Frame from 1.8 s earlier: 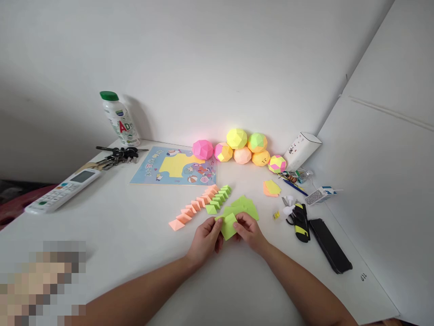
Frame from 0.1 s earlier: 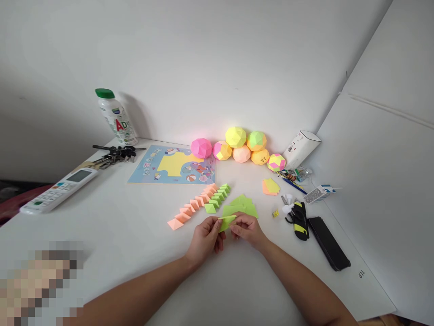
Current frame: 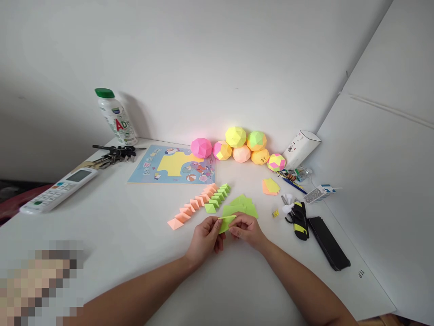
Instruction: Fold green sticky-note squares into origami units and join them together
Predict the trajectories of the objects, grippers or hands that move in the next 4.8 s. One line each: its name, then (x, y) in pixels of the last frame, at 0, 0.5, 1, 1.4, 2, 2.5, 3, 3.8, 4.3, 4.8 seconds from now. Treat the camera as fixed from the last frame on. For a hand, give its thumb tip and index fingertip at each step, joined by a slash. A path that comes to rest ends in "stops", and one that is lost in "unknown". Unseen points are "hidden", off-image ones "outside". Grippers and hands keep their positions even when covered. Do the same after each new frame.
left hand: (224, 219)/(223, 227) (224, 220)/(226, 225) (228, 224)/(227, 229) stops
right hand: (231, 229)/(231, 229) (232, 224)/(231, 225) (232, 223)/(233, 223) (232, 223)/(233, 223) (232, 223)/(232, 223) (233, 223)/(231, 222) (233, 223)/(230, 217) (231, 221)/(234, 229) (230, 229)/(230, 230) (236, 221)/(237, 224)

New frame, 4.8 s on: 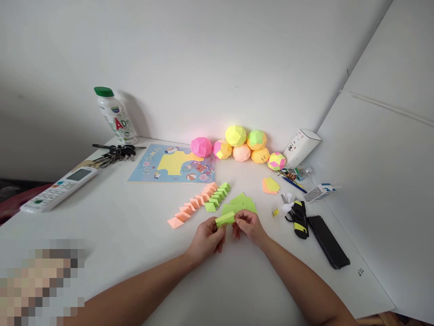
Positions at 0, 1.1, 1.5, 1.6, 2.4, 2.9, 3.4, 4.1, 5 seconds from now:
green sticky-note square: (226, 219) (229, 219) (229, 221) (229, 221) (229, 221) (232, 226) (229, 220) (227, 219) (231, 217)
left hand: (229, 224)/(223, 231) (226, 220)/(218, 224) (226, 230)/(226, 222) (227, 228)/(226, 222) (227, 223)/(221, 220) (231, 228)/(227, 233) (227, 222)/(220, 233) (226, 221)/(219, 231) (225, 219)/(221, 220)
right hand: (236, 220)/(237, 222) (234, 220)/(236, 219) (234, 218)/(236, 218) (234, 218)/(236, 218) (231, 223)/(233, 220) (231, 233)/(230, 224) (234, 222)/(237, 217) stops

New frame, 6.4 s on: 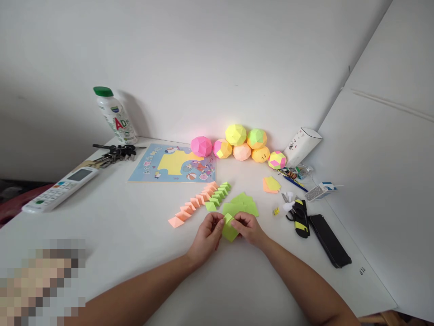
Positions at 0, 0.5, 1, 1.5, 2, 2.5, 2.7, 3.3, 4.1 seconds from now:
left hand: (225, 218)/(223, 221) (228, 225)/(232, 217) (229, 227)/(234, 218) (229, 227)/(231, 215) (230, 226)/(232, 222) (231, 227)/(233, 226) (231, 227)/(233, 227) (230, 224)/(229, 229) (229, 222)/(227, 222)
right hand: (232, 222)/(236, 227) (232, 222)/(236, 227) (233, 223)/(235, 227) (233, 221)/(234, 223) (233, 221)/(234, 218) (233, 221)/(234, 220) (233, 222)/(235, 222) (237, 216)/(233, 220) (231, 223)/(227, 221)

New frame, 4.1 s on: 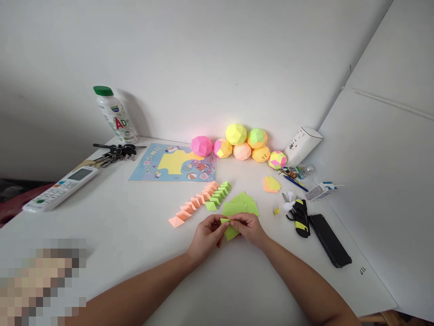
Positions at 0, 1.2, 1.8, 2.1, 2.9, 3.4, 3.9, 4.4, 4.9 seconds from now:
left hand: (230, 222)/(227, 221) (227, 219)/(222, 225) (225, 219)/(219, 225) (222, 216)/(220, 221) (220, 216)/(218, 222) (228, 223)/(226, 226) (228, 225)/(226, 228) (224, 220)/(221, 223) (229, 223)/(225, 226)
right hand: (232, 223)/(227, 221) (232, 223)/(229, 224) (231, 224)/(228, 223) (232, 223)/(229, 223) (232, 222)/(229, 223) (230, 225)/(228, 226) (232, 226)/(232, 228) (237, 217)/(238, 220) (231, 224)/(231, 227)

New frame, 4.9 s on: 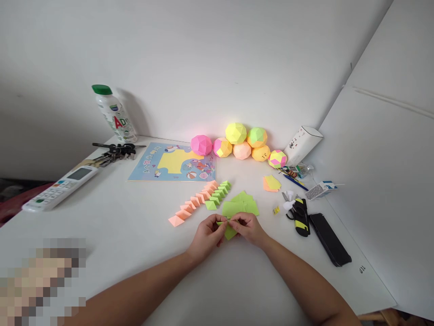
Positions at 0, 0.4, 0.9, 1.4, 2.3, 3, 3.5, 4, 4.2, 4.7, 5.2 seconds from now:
left hand: (229, 222)/(225, 225) (223, 215)/(219, 223) (224, 216)/(220, 215) (222, 220)/(218, 219) (224, 225)/(227, 212) (229, 225)/(235, 223) (230, 225)/(236, 223) stops
right hand: (231, 223)/(231, 227) (234, 219)/(235, 224) (235, 217)/(230, 218) (231, 222)/(229, 211) (231, 224)/(235, 224) (234, 219)/(238, 219) (235, 219)/(236, 217) (236, 218)/(237, 217) (235, 218)/(238, 218) (237, 217)/(238, 217) (240, 211)/(239, 217)

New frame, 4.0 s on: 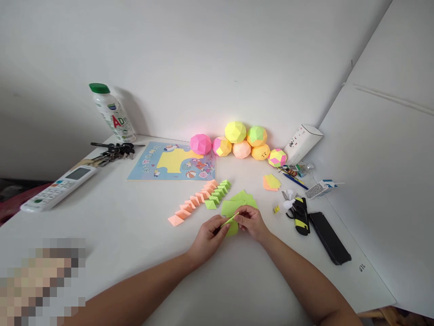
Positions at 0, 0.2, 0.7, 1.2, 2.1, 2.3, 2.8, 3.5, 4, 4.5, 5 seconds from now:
left hand: (230, 224)/(236, 224) (230, 225)/(236, 224) (230, 225)/(236, 225) (230, 224)/(235, 225) (228, 223)/(228, 220) (229, 222)/(227, 221) (228, 221)/(227, 224) (226, 221)/(224, 228) stops
right hand: (235, 217)/(237, 216) (235, 217)/(237, 217) (236, 216)/(238, 216) (240, 210)/(238, 216) (232, 221)/(229, 220) (232, 220)/(230, 220) (231, 221)/(231, 221) (231, 222)/(230, 222) (232, 220)/(232, 222) stops

